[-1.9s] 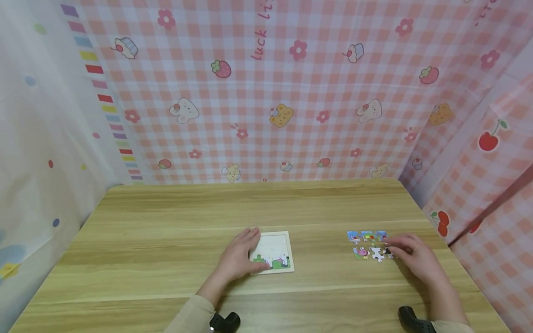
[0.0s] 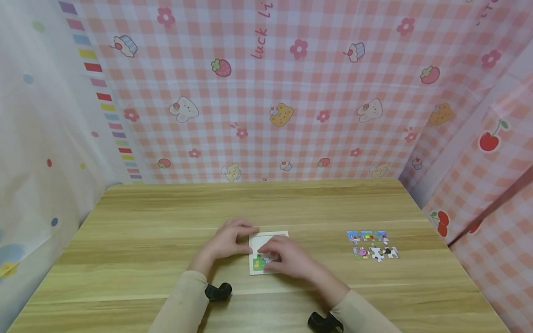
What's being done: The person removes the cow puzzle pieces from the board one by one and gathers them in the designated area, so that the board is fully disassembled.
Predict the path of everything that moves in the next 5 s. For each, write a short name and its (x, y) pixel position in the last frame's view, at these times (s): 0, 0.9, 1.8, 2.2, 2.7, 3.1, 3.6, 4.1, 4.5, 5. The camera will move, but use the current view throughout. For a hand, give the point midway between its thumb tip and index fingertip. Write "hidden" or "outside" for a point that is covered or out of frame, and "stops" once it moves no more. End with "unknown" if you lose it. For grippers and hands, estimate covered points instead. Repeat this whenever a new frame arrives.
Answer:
green puzzle piece with yellow flower: (259, 264) (259, 263) (259, 263) (259, 263) (259, 262) (259, 263) (260, 262) (273, 262) (311, 266) (353, 266)
right hand: (261, 256) (260, 258) (260, 258) (259, 257) (259, 254) (258, 252) (259, 253) (272, 251) (307, 257) (347, 256)

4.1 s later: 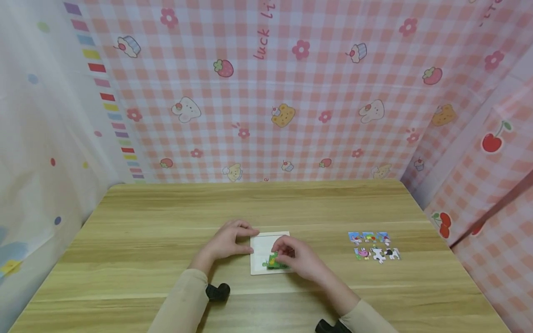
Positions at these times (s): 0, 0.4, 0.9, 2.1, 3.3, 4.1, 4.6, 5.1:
green puzzle piece with yellow flower: (274, 262) (312, 266) (354, 267) (368, 271) hidden (367, 271) stops
right hand: (273, 252) (308, 257) (348, 257) (358, 259) (319, 250) (279, 253) (270, 258) (268, 259)

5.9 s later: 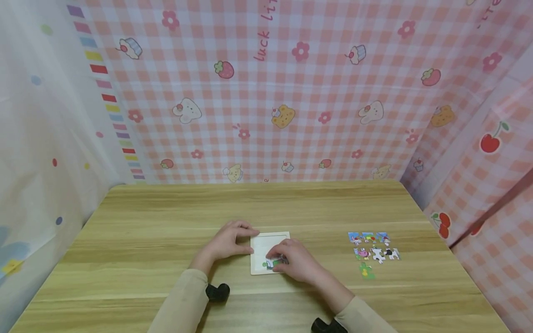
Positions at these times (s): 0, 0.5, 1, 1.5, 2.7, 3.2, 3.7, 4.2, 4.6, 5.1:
puzzle piece with cow front legs: (272, 265) (272, 264) (272, 263) (272, 264) (278, 266) (296, 267) (331, 267) (364, 264) (380, 268) (384, 271)
right hand: (269, 260) (269, 259) (269, 259) (270, 257) (277, 254) (295, 257) (327, 256) (357, 253) (374, 257) (377, 261)

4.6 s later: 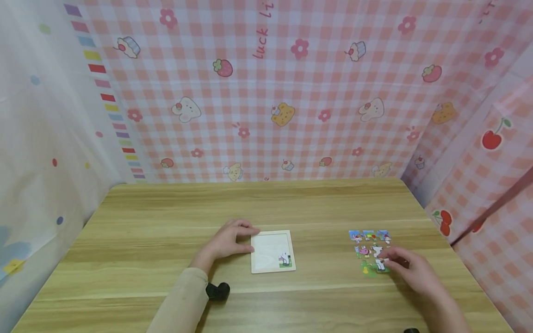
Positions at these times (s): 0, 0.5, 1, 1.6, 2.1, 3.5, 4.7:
right hand: (375, 255) (378, 259) (377, 259) (376, 260) (377, 258) (308, 249) (279, 256)

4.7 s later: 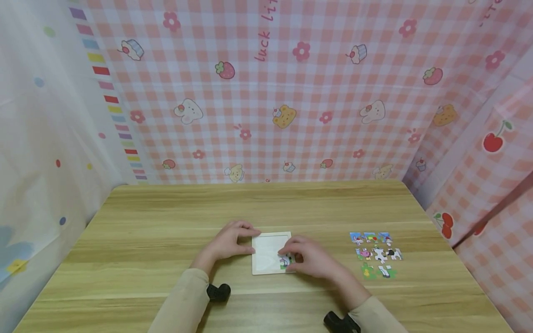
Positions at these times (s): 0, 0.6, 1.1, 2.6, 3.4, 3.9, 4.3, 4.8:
puzzle piece with cow hind legs: (285, 262) (285, 261) (285, 262) (286, 260) (306, 257) (323, 260) (346, 261) (374, 262)
right hand: (280, 258) (281, 260) (281, 258) (282, 252) (302, 249) (318, 250) (340, 251) (367, 252)

